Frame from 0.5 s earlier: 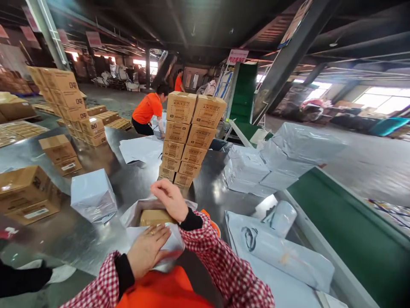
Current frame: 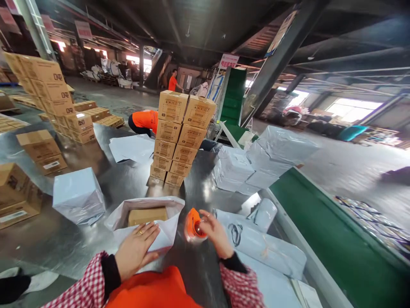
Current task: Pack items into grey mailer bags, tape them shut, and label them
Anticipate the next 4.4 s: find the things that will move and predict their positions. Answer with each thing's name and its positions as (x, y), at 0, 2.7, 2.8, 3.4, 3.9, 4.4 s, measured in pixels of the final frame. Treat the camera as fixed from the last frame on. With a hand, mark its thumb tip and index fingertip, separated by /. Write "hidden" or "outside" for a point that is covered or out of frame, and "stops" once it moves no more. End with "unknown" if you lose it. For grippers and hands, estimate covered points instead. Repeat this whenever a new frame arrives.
grey mailer bag with a cardboard box inside: (147, 224) (155, 232) (152, 227) (153, 231) (156, 230) (159, 227)
left hand: (157, 255)/(162, 232) (149, 257)/(154, 241) (149, 253)/(153, 243) (147, 247)/(163, 239) (151, 253)/(165, 243) (113, 237)/(128, 229)
right hand: (194, 218)/(194, 211) (164, 253)/(157, 245) (169, 256)/(161, 252) (179, 224)/(186, 226) (188, 220)/(186, 225) (150, 232)/(143, 225)

